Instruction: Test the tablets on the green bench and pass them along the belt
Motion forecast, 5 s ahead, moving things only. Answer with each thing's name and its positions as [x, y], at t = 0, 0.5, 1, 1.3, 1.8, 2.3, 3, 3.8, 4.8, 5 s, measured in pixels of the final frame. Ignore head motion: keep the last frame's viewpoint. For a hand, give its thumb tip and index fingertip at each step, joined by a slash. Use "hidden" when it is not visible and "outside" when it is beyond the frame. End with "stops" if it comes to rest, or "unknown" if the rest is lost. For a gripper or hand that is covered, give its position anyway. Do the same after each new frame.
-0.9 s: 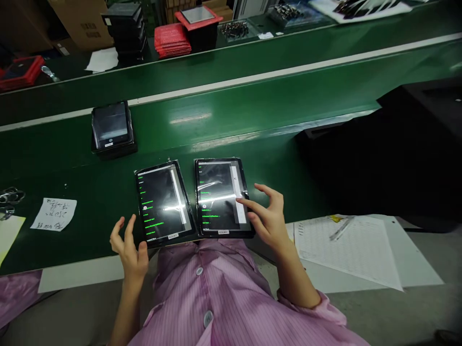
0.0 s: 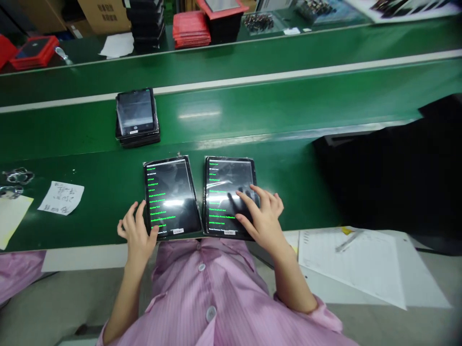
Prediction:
black tablet: [172, 198] [172, 198] [172, 198] [172, 198] [172, 198] [172, 198] [172, 198] [171, 200] [172, 207] [170, 204]
left hand: [157, 224]/[145, 202] [161, 215]/[149, 196] [184, 182]/[183, 159] [188, 186]/[190, 162] [176, 180]/[173, 165] [180, 151]/[179, 151] [175, 168]/[175, 162] [194, 151]/[186, 159] [199, 157]/[201, 160] [191, 155]/[193, 155]
right hand: [236, 211]/[236, 191] [232, 208]/[231, 191] [238, 174]/[238, 159] [235, 177]/[234, 166] [255, 164]/[242, 163] [268, 160]/[249, 162] [275, 161]/[254, 162] [260, 159]/[250, 164] [272, 152]/[249, 152] [266, 155]/[243, 155]

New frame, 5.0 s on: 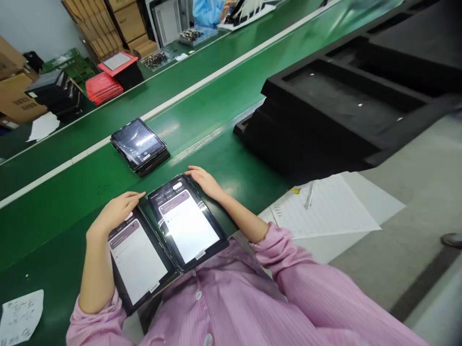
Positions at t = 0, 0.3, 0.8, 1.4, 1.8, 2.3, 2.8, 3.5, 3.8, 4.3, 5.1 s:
black tablet: [139, 258] [135, 257] [135, 256] [132, 255] [131, 256] [132, 258] [130, 258] [129, 258] [128, 258] [128, 259] [102, 283]
left hand: [136, 199]/[143, 195] [129, 211]/[134, 193] [133, 233]/[133, 193] [142, 241]/[138, 198] [139, 237]/[141, 204] [137, 234]/[149, 216] [137, 234]/[146, 213] [138, 235]/[146, 213] [137, 234]/[146, 212] [136, 235]/[147, 213] [124, 293]/[100, 253]
right hand: [191, 171]/[182, 175] [183, 185]/[178, 184] [190, 212]/[180, 174] [192, 207]/[192, 177] [197, 195]/[196, 183] [196, 198]/[197, 190] [195, 197]/[194, 187] stops

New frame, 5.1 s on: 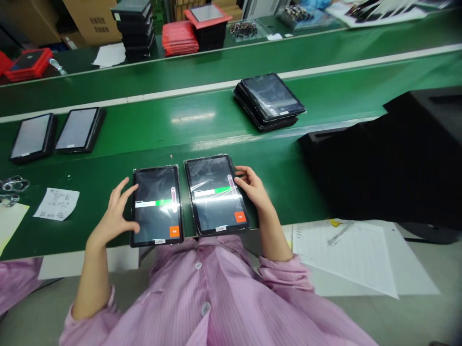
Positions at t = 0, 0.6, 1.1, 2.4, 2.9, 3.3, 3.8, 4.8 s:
black tablet: [157, 205] [156, 196] [157, 192] [163, 199] [163, 199] [163, 199] [163, 199] [213, 182]
black tablet: [217, 194] [217, 194] [217, 195] [217, 194] [215, 201] [213, 188] [219, 200] [207, 169]
left hand: [148, 224]/[139, 185] [149, 232]/[127, 216] [149, 228]/[130, 218] [162, 186]/[159, 175] [171, 165]/[171, 161] unknown
right hand: [234, 178]/[234, 169] [235, 178]/[235, 168] [247, 184]/[241, 178] [235, 172]/[233, 165] [230, 167]/[229, 163] [230, 172]/[233, 165] [261, 196]/[242, 176] [223, 205]/[214, 202]

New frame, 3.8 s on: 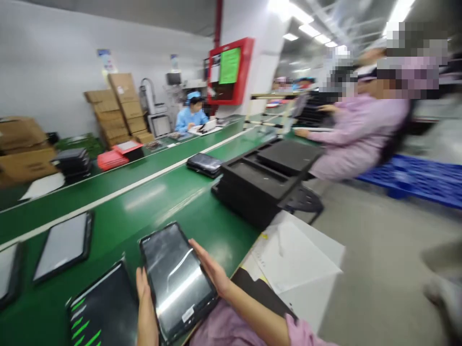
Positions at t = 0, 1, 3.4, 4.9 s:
black tablet: [105, 312] [151, 264] hidden hidden
black tablet: [177, 279] [150, 252] [170, 185] [170, 185]
black tablet: [6, 274] [6, 274] [6, 274] [107, 314]
left hand: [142, 285]/[133, 268] [125, 265]/[131, 249] [105, 329]/[99, 333] outside
right hand: [202, 252]/[187, 241] [184, 282]/[178, 285] [167, 259]/[169, 265] [189, 280]/[184, 280]

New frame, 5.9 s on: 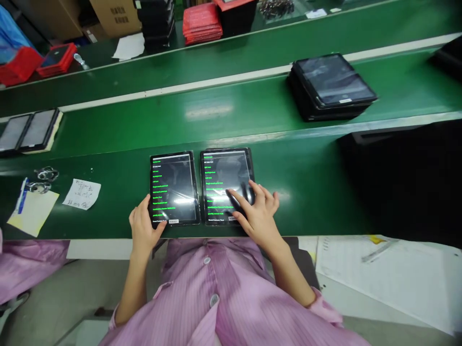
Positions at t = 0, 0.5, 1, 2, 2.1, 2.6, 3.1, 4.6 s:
left hand: [166, 219]/[149, 195] [162, 214]/[150, 194] [162, 217]/[144, 193] [166, 192]/[161, 173] [176, 185]/[174, 167] [193, 182]/[185, 168] [183, 173]/[178, 160] [196, 141]/[190, 157]
right hand: [232, 208]/[228, 191] [244, 208]/[247, 189] [247, 206]/[250, 186] [282, 192]/[283, 176] [270, 181]/[269, 165] [222, 163]/[222, 152] [243, 145]/[231, 152] [250, 142]/[245, 139]

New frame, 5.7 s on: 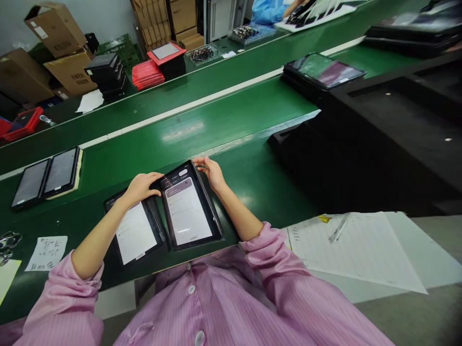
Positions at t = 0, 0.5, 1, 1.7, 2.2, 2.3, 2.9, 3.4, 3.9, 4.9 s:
black tablet: [135, 229] [135, 225] [134, 226] [136, 225] [136, 225] [137, 224] [138, 225] [138, 227] [138, 226] [144, 223]
left hand: [165, 192]/[166, 176] [137, 186]/[138, 183] [89, 214]/[105, 220] [130, 207]/[131, 195] [143, 204]/[138, 181] [146, 205]/[144, 184] [148, 209]/[149, 194] [149, 209]/[149, 194] [106, 198]/[111, 200] [111, 204]/[114, 192]
right hand: [204, 153]/[192, 163] [194, 165]/[189, 174] [189, 183]/[187, 161] [207, 177]/[199, 178] [206, 187]/[199, 187] [205, 186]/[202, 182] [204, 187]/[202, 179] stops

